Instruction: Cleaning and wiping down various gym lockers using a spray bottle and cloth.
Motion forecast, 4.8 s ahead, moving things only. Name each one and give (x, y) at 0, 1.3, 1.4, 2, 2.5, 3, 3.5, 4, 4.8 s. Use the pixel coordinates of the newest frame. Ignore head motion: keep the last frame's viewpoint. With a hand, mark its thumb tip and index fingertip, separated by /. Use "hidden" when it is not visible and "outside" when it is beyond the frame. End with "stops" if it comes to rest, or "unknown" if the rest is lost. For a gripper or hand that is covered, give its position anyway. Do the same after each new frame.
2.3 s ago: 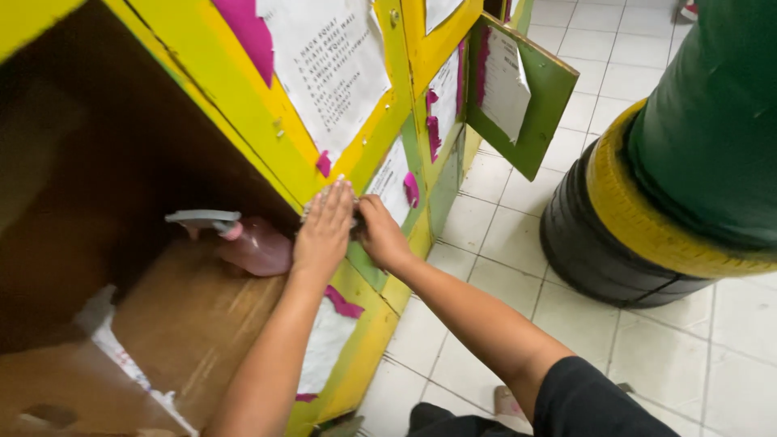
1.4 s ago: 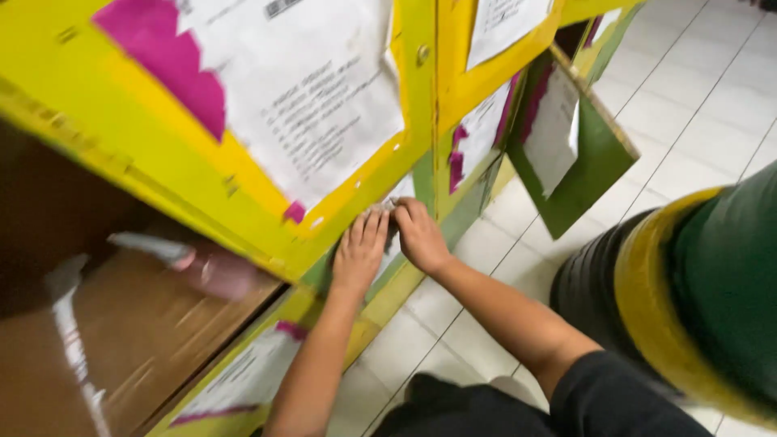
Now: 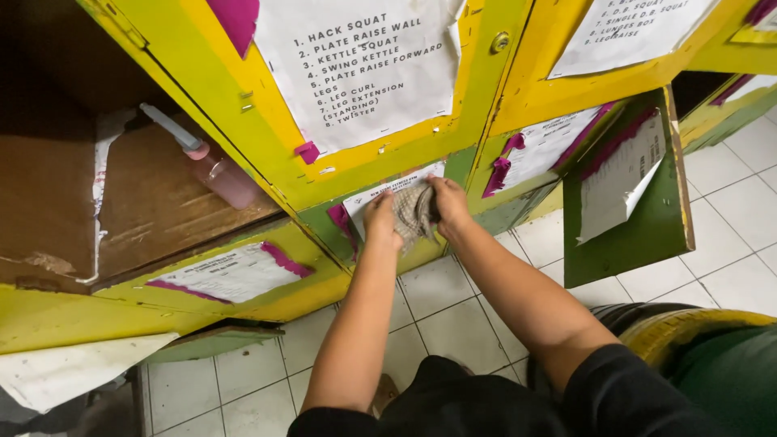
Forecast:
beige knitted cloth: (414, 211) (414, 205) (414, 205) (419, 203) (419, 197) (422, 207) (434, 224) (482, 229) (451, 379)
green locker door with 'Day 5: Shoulder' sheet: (391, 211) (391, 211) (391, 211) (391, 211) (391, 211) (391, 211) (391, 211) (394, 233) (368, 288)
large yellow locker door with 'Leg Training' sheet: (340, 79) (340, 79) (340, 79) (340, 79) (340, 79) (340, 79) (340, 79) (331, 59) (357, 104)
left hand: (390, 190)/(391, 189) (382, 188)/(383, 186) (383, 188)/(384, 186) (389, 186)/(387, 183) (386, 178)/(387, 179) (387, 185)/(389, 184) (393, 196)/(395, 196) (473, 221)/(450, 207) (450, 369)/(428, 317)
right hand: (431, 176)/(427, 179) (435, 168)/(434, 172) (435, 168)/(434, 171) (439, 162)/(437, 169) (444, 158)/(441, 167) (446, 164)/(443, 175) (468, 192)/(468, 196) (480, 189)/(493, 163) (465, 330)/(486, 311)

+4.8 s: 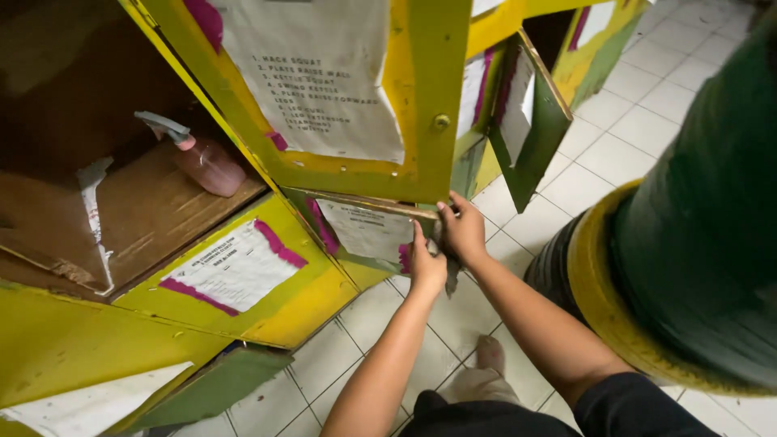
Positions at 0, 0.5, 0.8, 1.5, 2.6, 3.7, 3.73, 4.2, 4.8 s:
beige knitted cloth: (444, 249) (374, 336) (416, 313) (395, 262) (327, 127) (319, 123) (318, 121) (322, 126) (321, 129)
green locker door with 'Day 5: Shoulder' sheet: (364, 235) (321, 278) (297, 277) stops
large yellow locker door with 'Leg Training' sheet: (318, 85) (225, 140) (166, 243) stops
left hand: (443, 253)/(415, 222) (411, 310)/(417, 295) (373, 323)/(375, 306) (369, 258)/(359, 244) (303, 128)/(290, 119) (331, 135)/(315, 123) (331, 135)/(315, 123) (334, 139)/(318, 127) (329, 138)/(318, 129)
right hand: (440, 206)/(450, 192) (383, 335)/(361, 308) (365, 359)/(335, 343) (407, 255)/(410, 234) (347, 113)/(345, 99) (330, 133)/(324, 112) (330, 133)/(324, 112) (331, 138)/(325, 118) (328, 136)/(324, 119)

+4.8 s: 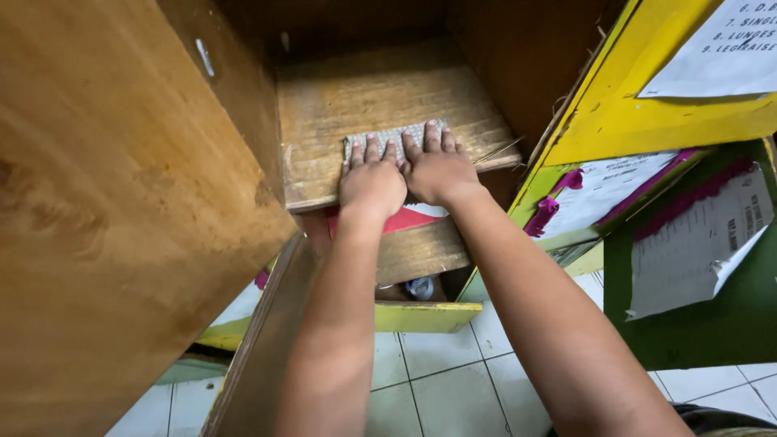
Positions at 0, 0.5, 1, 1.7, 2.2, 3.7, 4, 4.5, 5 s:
beige knitted cloth: (395, 144) (395, 143) (375, 161) (428, 418) (609, 340) (569, 237) (549, 247) (539, 305) (488, 283)
green locker door with 'Day 5: Shoulder' sheet: (267, 334) (267, 334) (267, 334) (323, 381) (410, 328) (424, 283) (429, 297) (438, 345) (435, 336)
left hand: (400, 164)/(390, 140) (397, 156)/(390, 133) (383, 175)/(385, 152) outside/(328, 396) (518, 374)/(524, 313) (515, 266)/(518, 236) (531, 282)/(523, 248) (521, 336)/(520, 310) (468, 287)/(484, 284)
right hand: (400, 162)/(406, 130) (395, 154)/(404, 122) (408, 167)/(401, 150) (465, 413)/(464, 398) (643, 348)/(645, 332) (574, 252)/(587, 231) (543, 261)/(565, 251) (514, 306)/(558, 302) (489, 293)/(514, 296)

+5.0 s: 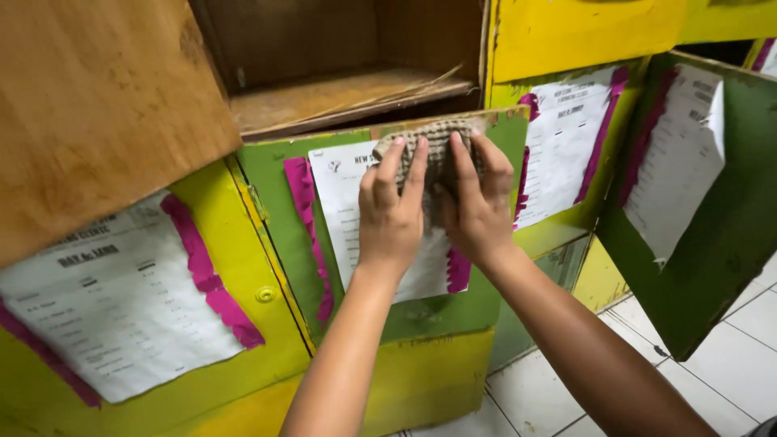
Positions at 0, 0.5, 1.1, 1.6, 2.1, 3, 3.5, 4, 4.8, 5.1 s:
beige knitted cloth: (431, 152) (422, 142) (413, 132) (414, 136) (411, 138) (433, 163) (442, 153) (440, 198) (447, 236) (453, 235)
green locker door with 'Day 5: Shoulder' sheet: (382, 225) (373, 222) (366, 211) (369, 205) stops
left hand: (416, 184)/(424, 144) (391, 166)/(409, 120) (405, 166)/(397, 122) (404, 173)/(396, 135) (392, 181)/(400, 139) (409, 198)/(422, 158) (415, 183)/(434, 142) (418, 224)/(430, 191) (431, 263)/(443, 231) (437, 261)/(449, 228)
right hand: (441, 183)/(459, 137) (423, 158)/(439, 108) (404, 158)/(429, 109) (412, 164)/(413, 126) (419, 166)/(417, 139) (431, 186)/(445, 144) (455, 171)/(454, 126) (433, 222)/(455, 184) (436, 264)/(461, 233) (441, 262)/(465, 232)

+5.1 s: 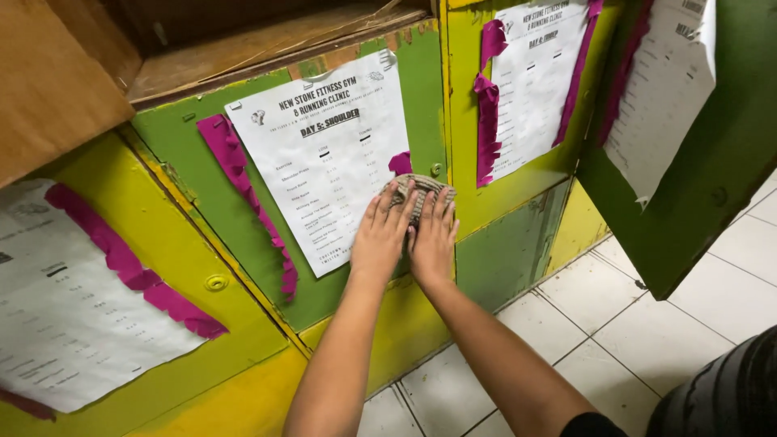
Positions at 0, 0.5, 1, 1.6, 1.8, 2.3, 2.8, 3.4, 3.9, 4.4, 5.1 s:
beige knitted cloth: (420, 198) (422, 218) (422, 223) (406, 248) (402, 254) (387, 269) (374, 271) (375, 270) (304, 249) (191, 122) (213, 156)
left hand: (406, 228)/(414, 191) (411, 247)/(420, 211) (410, 251)/(419, 218) (392, 276)/(403, 245) (386, 285)/(396, 254) (368, 305)/(378, 272) (357, 311)/(369, 277) (366, 310)/(367, 278) (307, 275)/(302, 258) (205, 188)/(181, 133) (214, 214)/(200, 163)
right hand: (411, 228)/(433, 193) (420, 248)/(433, 218) (417, 251)/(434, 221) (400, 269)/(421, 241) (393, 282)/(411, 251) (378, 295)/(395, 264) (380, 292)/(385, 264) (381, 285)/(382, 269) (332, 266)/(323, 245) (241, 169)/(182, 128) (263, 185)/(217, 149)

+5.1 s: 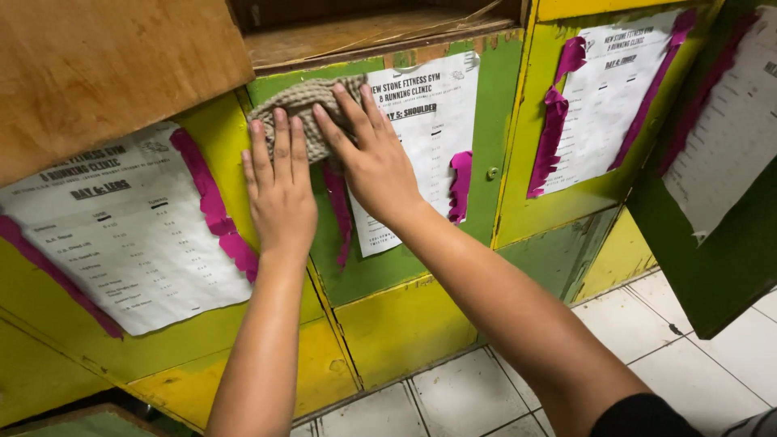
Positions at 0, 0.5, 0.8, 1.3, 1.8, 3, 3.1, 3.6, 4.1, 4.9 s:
beige knitted cloth: (307, 115) (329, 171) (355, 218) (387, 258) (431, 256) (506, 72) (506, 73) (506, 110) (506, 123) (510, 135)
left hand: (293, 170)/(293, 120) (328, 225)/(316, 184) (364, 267)/(345, 231) (392, 306)/(391, 269) (418, 294)/(430, 263) (481, 117)/(510, 78) (481, 118)/(508, 78) (489, 146)/(502, 113) (490, 159)/(500, 127) (490, 176)/(497, 135)
right hand: (344, 150)/(316, 108) (353, 213)/(331, 181) (376, 255)/(358, 227) (411, 288)/(397, 264) (445, 290)/(436, 265) (509, 114)/(521, 65) (508, 117)/(521, 68) (502, 155)/(517, 113) (501, 165)/(515, 125) (519, 170)/(527, 129)

